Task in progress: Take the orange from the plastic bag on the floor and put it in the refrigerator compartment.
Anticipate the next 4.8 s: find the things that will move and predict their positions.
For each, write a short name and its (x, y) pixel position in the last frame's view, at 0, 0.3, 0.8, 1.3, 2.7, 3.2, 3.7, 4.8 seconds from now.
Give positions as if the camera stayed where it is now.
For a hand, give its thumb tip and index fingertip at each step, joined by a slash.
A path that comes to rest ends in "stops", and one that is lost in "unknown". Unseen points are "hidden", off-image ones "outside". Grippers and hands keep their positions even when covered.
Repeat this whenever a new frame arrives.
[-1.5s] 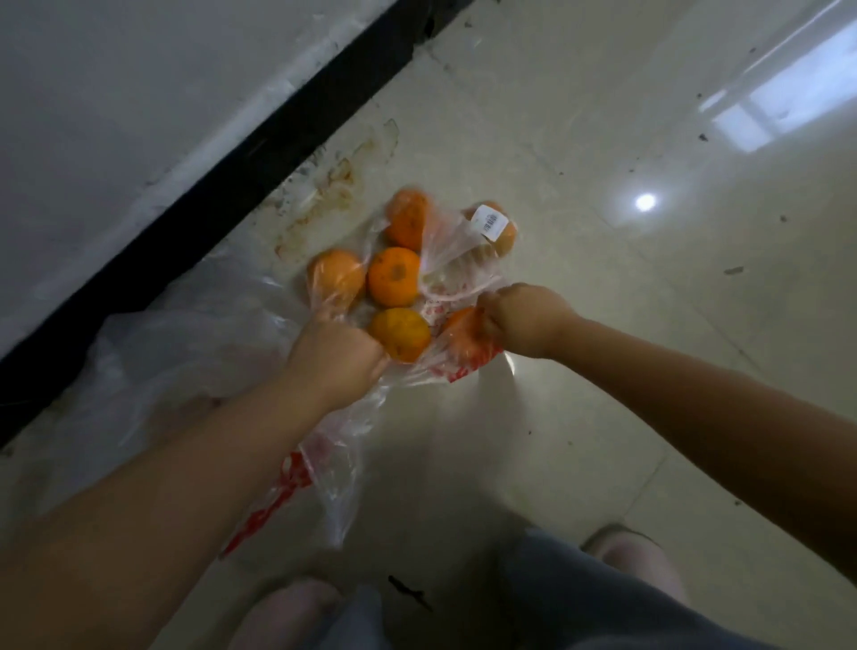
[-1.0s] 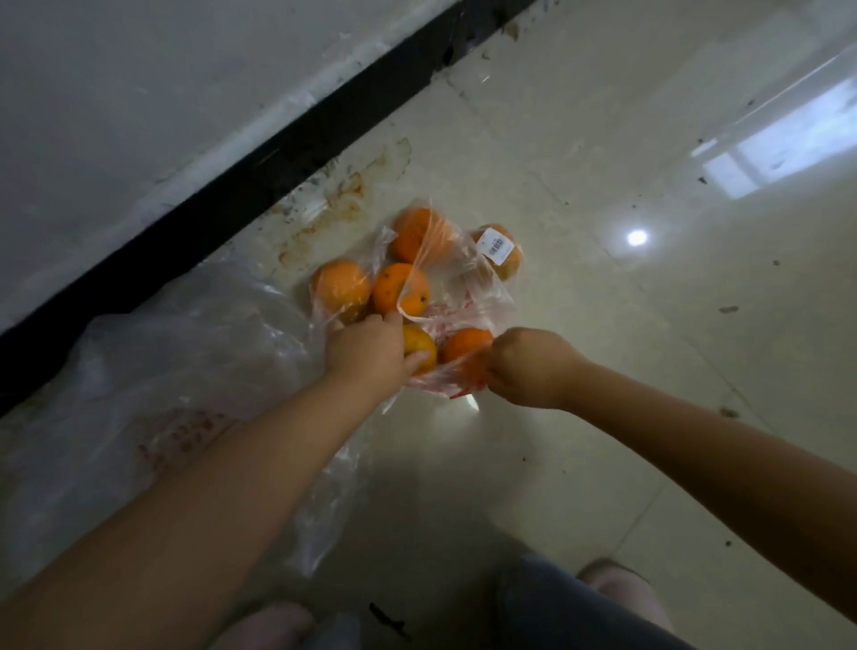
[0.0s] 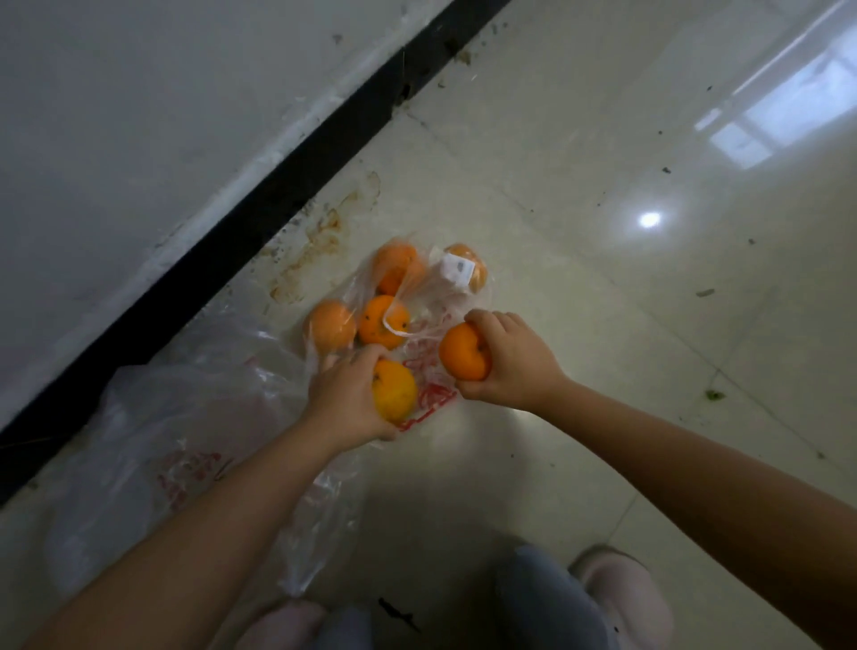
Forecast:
yellowish orange: (388, 390) (475, 322) hidden hidden hidden hidden hidden hidden
deep-colored orange: (466, 351) (646, 297) hidden hidden hidden hidden hidden hidden
left hand: (405, 434)/(387, 358) (561, 412)/(470, 229) unknown
right hand: (449, 384)/(462, 317) (632, 363)/(643, 218) unknown

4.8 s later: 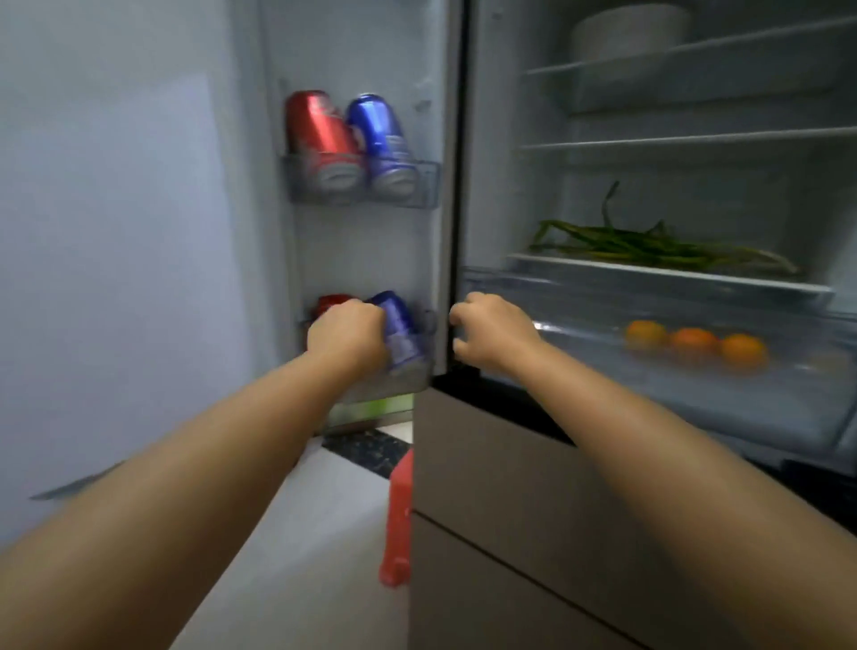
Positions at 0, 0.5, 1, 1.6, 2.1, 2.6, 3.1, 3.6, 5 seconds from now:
left hand: (374, 343)/(376, 332) outside outside outside outside outside outside outside outside
right hand: (456, 332)/(454, 316) outside outside outside outside outside outside outside outside

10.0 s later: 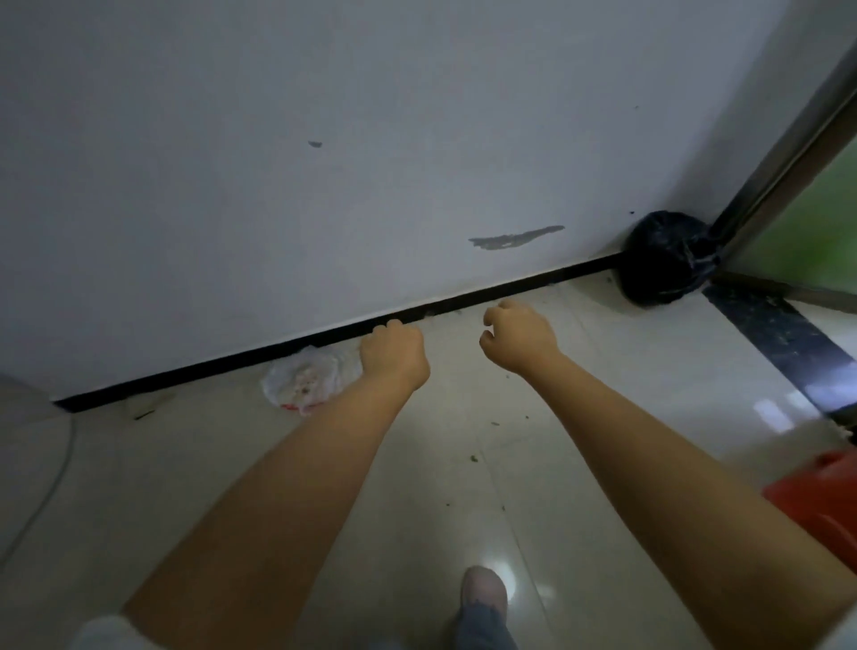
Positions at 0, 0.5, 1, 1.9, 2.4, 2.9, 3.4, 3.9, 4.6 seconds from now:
small clear plastic bag with red print: hidden (377, 356) (377, 356) (392, 366) (395, 375) stops
large orange: hidden (383, 346) (383, 346) (395, 355) (400, 357) (389, 362) (387, 382) (388, 349) (528, 202)
small orange: hidden (408, 367) (408, 367) (408, 367) (415, 367) (416, 374) (415, 377) (415, 351) (551, 204)
left hand: (413, 356)/(411, 348) (355, 298)/(350, 301) (361, 364)/(361, 362) (392, 358)/(392, 350) (401, 365)/(403, 346) (389, 375)/(392, 355) (385, 391)/(397, 374) (388, 361)/(394, 343) (511, 212)/(543, 173)
right hand: (488, 327)/(490, 321) (385, 310)/(390, 307) (384, 369)/(383, 365) (426, 374)/(426, 371) (411, 374)/(419, 359) (411, 383)/(418, 368) (411, 384)/(415, 367) (407, 359)/(418, 347) (525, 218)/(572, 189)

